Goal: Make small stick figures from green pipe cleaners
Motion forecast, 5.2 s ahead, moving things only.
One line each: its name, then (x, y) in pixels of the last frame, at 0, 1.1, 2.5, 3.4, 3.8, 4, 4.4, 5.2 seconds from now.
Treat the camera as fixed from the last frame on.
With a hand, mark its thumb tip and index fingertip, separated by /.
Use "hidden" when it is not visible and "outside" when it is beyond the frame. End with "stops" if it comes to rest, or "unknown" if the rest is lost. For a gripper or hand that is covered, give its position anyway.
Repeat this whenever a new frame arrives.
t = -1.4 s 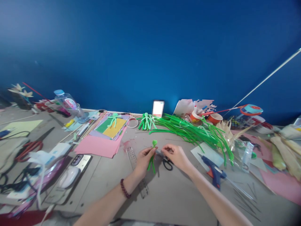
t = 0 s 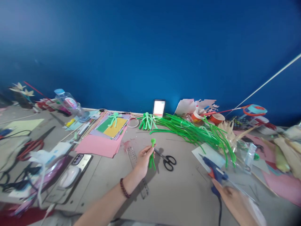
green pipe cleaner stick figure: (152, 153) (155, 156) stops
blue hot glue gun: (216, 171) (219, 167) (178, 158) (180, 158) (180, 158) (180, 159) (184, 159) (215, 170)
left hand: (156, 148)/(157, 148) (159, 151)/(159, 155) (161, 152)/(161, 155) (160, 153)/(159, 156) (161, 153)/(159, 157) (161, 153)/(159, 157) (160, 152)/(161, 153) (160, 152)/(159, 157)
right hand: (213, 180)/(224, 198) (213, 173)/(211, 172) (176, 172)/(179, 173) (180, 171)/(183, 171) (180, 171)/(184, 171) (181, 170)/(184, 170) (184, 170)/(188, 171) (210, 175)/(217, 186)

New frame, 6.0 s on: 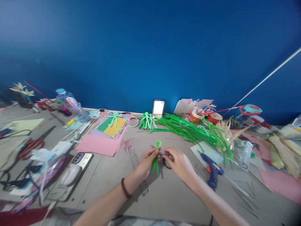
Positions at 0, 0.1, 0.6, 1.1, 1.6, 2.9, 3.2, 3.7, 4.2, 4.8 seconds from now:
left hand: (161, 151)/(162, 149) (161, 151)/(162, 150) (161, 151)/(159, 150) (161, 152)/(158, 151) (159, 150)/(157, 150) (160, 151)/(157, 149) (160, 151)/(157, 149) (159, 149)/(158, 152) stops
right hand: (165, 155)/(163, 154) (165, 153)/(163, 156) (167, 151)/(166, 155) (167, 151)/(166, 155) (172, 145)/(169, 146) (168, 149)/(167, 152) (168, 150)/(168, 155) (166, 151)/(167, 156) (166, 152)/(167, 157) (170, 148)/(166, 151)

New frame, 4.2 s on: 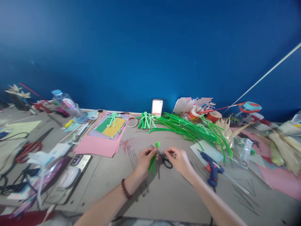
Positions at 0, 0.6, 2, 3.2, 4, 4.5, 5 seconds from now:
blue hot glue gun: (213, 167) (213, 167) (213, 167) (213, 167) (213, 166) (211, 168) (207, 163)
right hand: (166, 152)/(166, 157) (169, 147)/(166, 151) (167, 150)/(167, 154) (170, 149)/(169, 152) (208, 170)/(218, 185) (211, 170)/(210, 178) (203, 170)/(199, 171)

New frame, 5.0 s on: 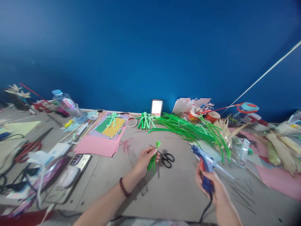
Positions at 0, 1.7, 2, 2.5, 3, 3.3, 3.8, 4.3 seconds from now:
blue hot glue gun: (206, 163) hidden (176, 161) stops

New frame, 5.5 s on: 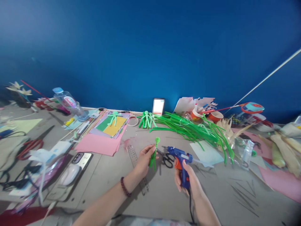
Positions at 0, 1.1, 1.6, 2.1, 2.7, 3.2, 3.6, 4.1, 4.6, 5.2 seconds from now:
green pipe cleaner stick figure: (155, 152) (153, 152) (154, 152) (154, 150) (154, 150) (157, 156) (159, 159) stops
blue hot glue gun: (182, 158) (216, 159) (214, 163) stops
left hand: (157, 147)/(156, 147) (156, 147)/(154, 146) (157, 147)/(155, 147) (156, 149)/(156, 149) (157, 150)/(156, 150) (161, 151)/(159, 152) (163, 154)/(161, 155) (161, 151)/(161, 158) stops
right hand: (183, 161)/(174, 166) (211, 171)/(211, 166) (213, 174)/(214, 172) unknown

